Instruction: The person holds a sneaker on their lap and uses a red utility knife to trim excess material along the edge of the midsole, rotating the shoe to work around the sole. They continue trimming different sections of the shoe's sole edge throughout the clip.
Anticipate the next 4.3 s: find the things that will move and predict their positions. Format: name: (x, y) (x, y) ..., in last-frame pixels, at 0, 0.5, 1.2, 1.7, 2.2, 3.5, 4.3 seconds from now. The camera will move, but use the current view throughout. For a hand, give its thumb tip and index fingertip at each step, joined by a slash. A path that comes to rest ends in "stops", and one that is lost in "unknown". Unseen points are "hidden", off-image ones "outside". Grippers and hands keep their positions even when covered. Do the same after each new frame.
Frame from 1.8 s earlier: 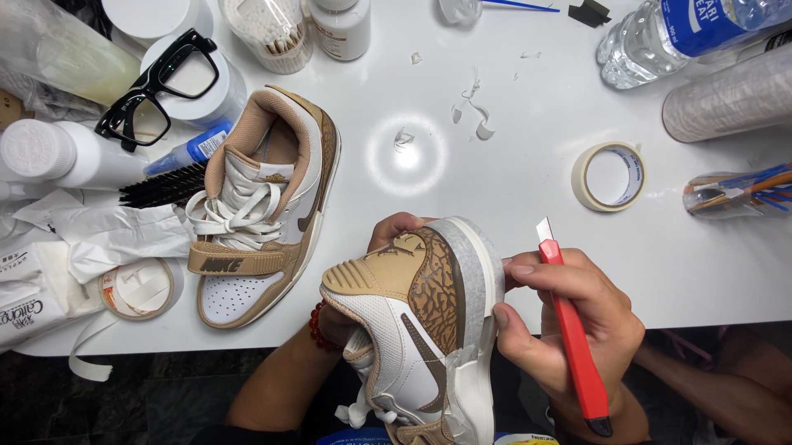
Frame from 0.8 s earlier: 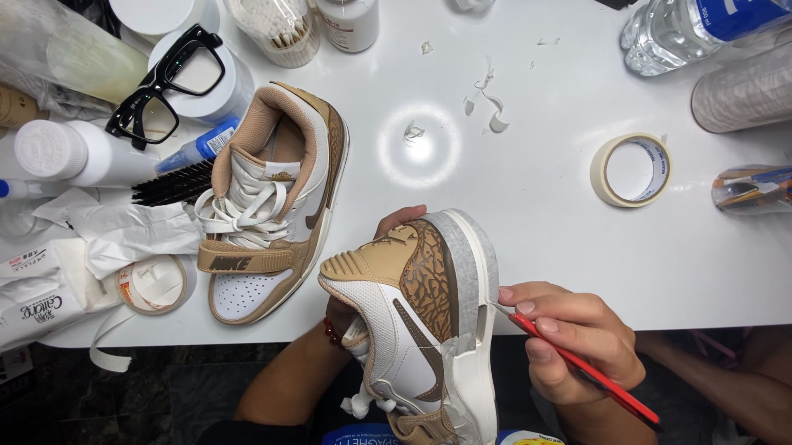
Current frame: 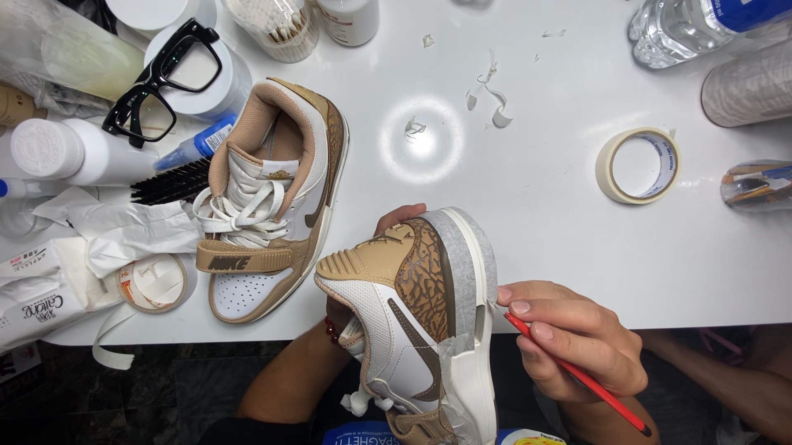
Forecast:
left hand: (344, 275)/(419, 211) (360, 269)/(418, 212) (366, 265)/(419, 216) (369, 258)/(415, 217) (382, 264)/(411, 216) stops
right hand: (521, 337)/(534, 322) (521, 335)/(534, 321) (515, 328)/(533, 327) (519, 334)/(536, 327) (519, 334)/(537, 336) (509, 347)/(527, 343) (510, 354)/(526, 338)

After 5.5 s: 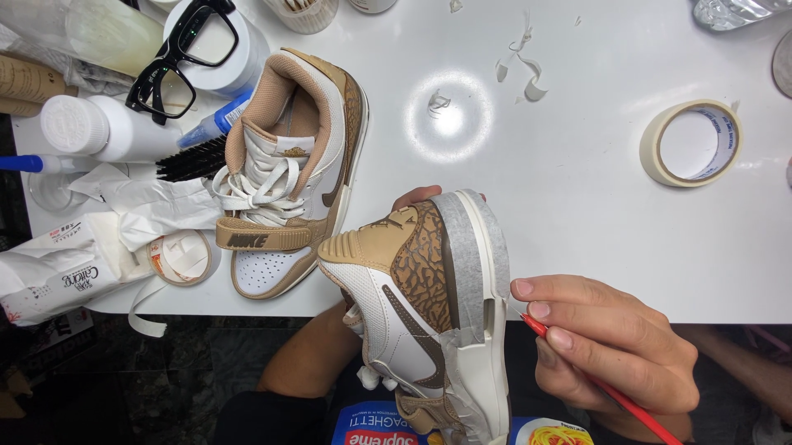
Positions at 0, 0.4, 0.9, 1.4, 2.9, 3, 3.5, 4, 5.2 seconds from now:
left hand: (391, 247)/(437, 191) (383, 248)/(432, 191) (347, 240)/(431, 183) (339, 255)/(424, 179) (339, 240)/(427, 178) (341, 244)/(427, 179) (357, 276)/(431, 181) (361, 287)/(429, 188) (413, 359)/(413, 210)
right hand: (533, 326)/(554, 322) (569, 341)/(583, 328) (537, 323)/(553, 299) (503, 335)/(526, 327) (519, 340)/(535, 321) (527, 341)/(541, 321) (508, 292)/(544, 288) (518, 295)/(561, 294) (535, 304)/(578, 302)

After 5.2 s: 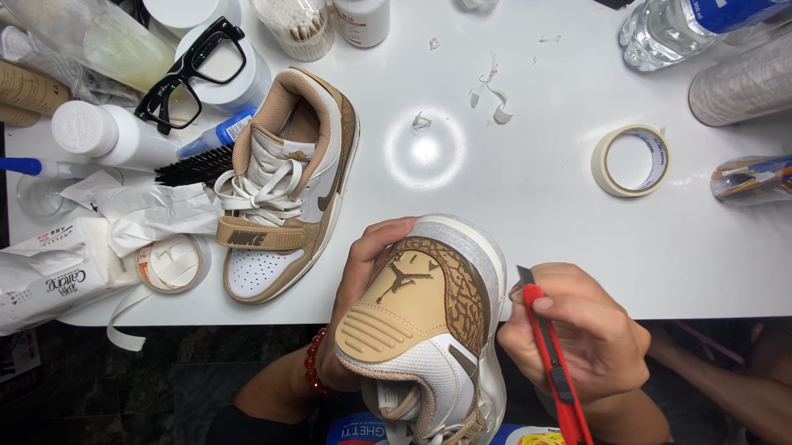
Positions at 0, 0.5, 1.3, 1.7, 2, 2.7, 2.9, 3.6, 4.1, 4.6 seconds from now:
left hand: (414, 343)/(407, 222) (389, 335)/(408, 218) (406, 348)/(413, 230) (431, 351)/(416, 231) (441, 353)/(417, 238) (440, 350)/(418, 233) (439, 353)/(419, 235) (439, 357)/(413, 241) (440, 361)/(418, 241) (424, 353)/(411, 231)
right hand: (515, 298)/(551, 289) (501, 294)/(531, 295) (507, 303)/(548, 307) (503, 306)/(544, 306) (510, 303)/(553, 308) (501, 308)/(549, 314) (506, 305)/(551, 314) (502, 309)/(552, 320) (514, 303)/(560, 315) (504, 309)/(557, 326)

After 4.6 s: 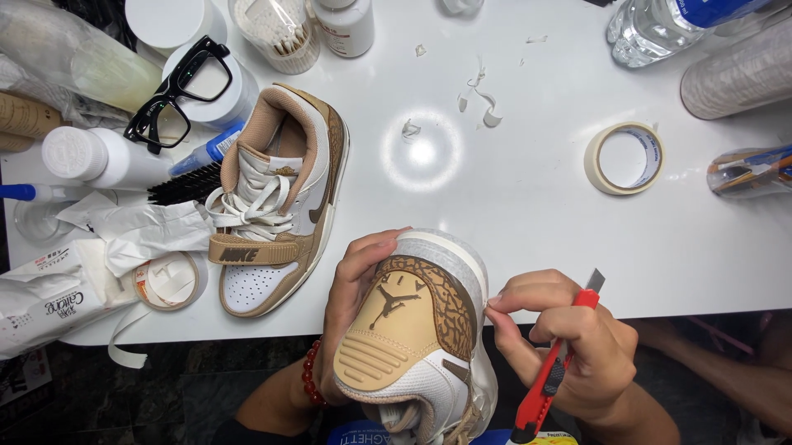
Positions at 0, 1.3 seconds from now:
left hand: (409, 362)/(391, 240) (354, 223)/(407, 216)
right hand: (488, 313)/(540, 327) (519, 290)/(545, 289)

